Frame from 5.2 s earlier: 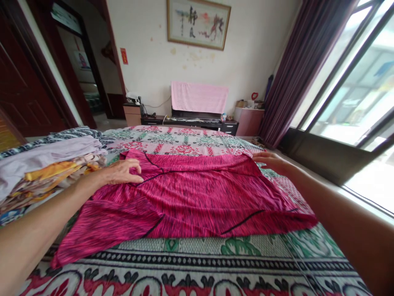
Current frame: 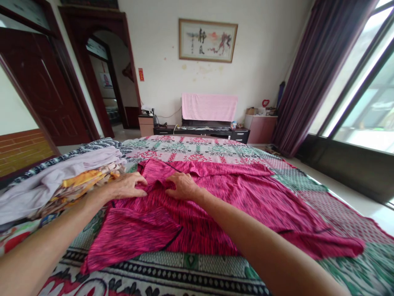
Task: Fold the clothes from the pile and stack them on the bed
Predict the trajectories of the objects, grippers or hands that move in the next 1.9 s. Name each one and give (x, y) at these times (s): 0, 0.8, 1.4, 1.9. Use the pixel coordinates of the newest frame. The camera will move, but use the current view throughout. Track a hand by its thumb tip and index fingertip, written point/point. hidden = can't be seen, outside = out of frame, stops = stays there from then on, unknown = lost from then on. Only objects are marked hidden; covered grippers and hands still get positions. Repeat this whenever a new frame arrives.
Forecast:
left hand: (146, 190)/(146, 187) (150, 194)/(149, 194) (156, 208)/(157, 209) (143, 218)/(144, 209)
right hand: (167, 190)/(167, 184) (195, 195)/(185, 194) (283, 233)/(279, 234) (294, 239)/(292, 238)

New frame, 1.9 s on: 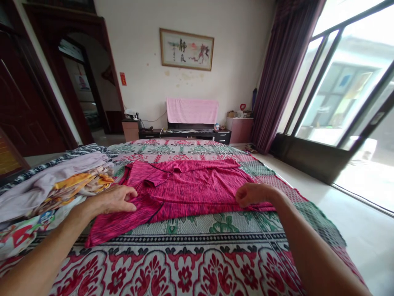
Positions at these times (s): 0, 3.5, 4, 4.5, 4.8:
right hand: (245, 206)/(244, 206) (256, 187)/(261, 192) (259, 183)/(256, 179) (257, 173)/(256, 171) (263, 181)/(262, 185)

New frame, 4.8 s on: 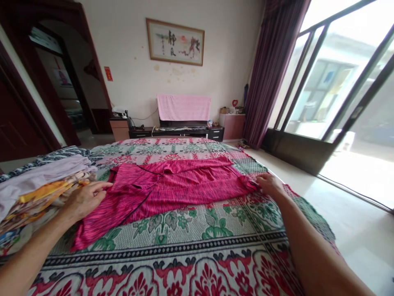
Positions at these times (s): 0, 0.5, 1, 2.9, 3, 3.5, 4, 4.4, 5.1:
magenta striped shirt: (172, 187) (174, 186) (172, 187) (175, 190) (175, 190) (171, 190) (166, 190) (164, 191) (155, 190)
left hand: (106, 191)/(111, 186) (115, 203)/(113, 202) (115, 206)/(115, 202) (135, 186)/(130, 188) (133, 186)/(127, 191) (131, 189)/(128, 190) (152, 180)/(153, 175) (158, 180)/(160, 179) (184, 183)/(188, 181)
right hand: (256, 178)/(255, 183) (246, 193)/(251, 192) (256, 179)/(252, 178) (230, 163)/(234, 167) (229, 164)/(234, 167) (225, 161)/(231, 165) (194, 158)/(196, 159) (210, 163)/(217, 167) (211, 167)/(209, 168)

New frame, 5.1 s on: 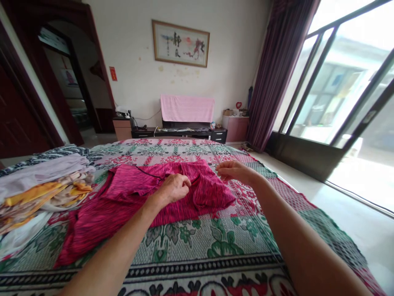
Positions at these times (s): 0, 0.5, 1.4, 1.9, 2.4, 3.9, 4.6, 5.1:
left hand: (187, 188)/(191, 186) (203, 202)/(191, 207) (179, 216)/(174, 217) (179, 217)/(176, 216) (167, 216)/(161, 214) (160, 212)/(158, 208) (170, 206)/(158, 209) (170, 214)/(164, 214)
right hand: (216, 171)/(214, 172) (219, 184)/(227, 191) (216, 174)/(213, 175) (184, 171)/(186, 170) unknown

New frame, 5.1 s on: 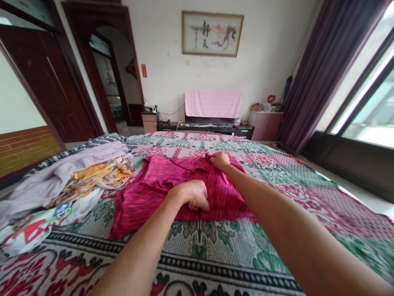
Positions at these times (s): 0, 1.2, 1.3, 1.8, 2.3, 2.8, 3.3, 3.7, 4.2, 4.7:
right hand: (209, 158)/(209, 158) (205, 192)/(202, 175) (203, 196)/(200, 177) (202, 201)/(199, 182) (218, 173)/(217, 165) (235, 167)/(233, 167) (232, 164)/(228, 163) (233, 165)/(228, 161) (234, 168)/(229, 166) (234, 169)/(232, 166)

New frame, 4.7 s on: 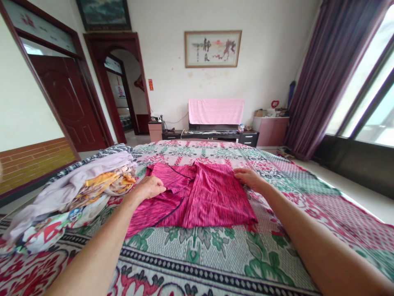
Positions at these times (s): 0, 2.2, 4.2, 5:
magenta striped shirt: (188, 197) (179, 193) (160, 196) (162, 195)
left hand: (164, 187)/(160, 193) (237, 176)/(235, 176) (146, 186)/(147, 178) (135, 203)/(140, 179)
right hand: (233, 176)/(230, 174) (253, 210)/(249, 216) (190, 191)/(189, 187) (180, 174)/(180, 165)

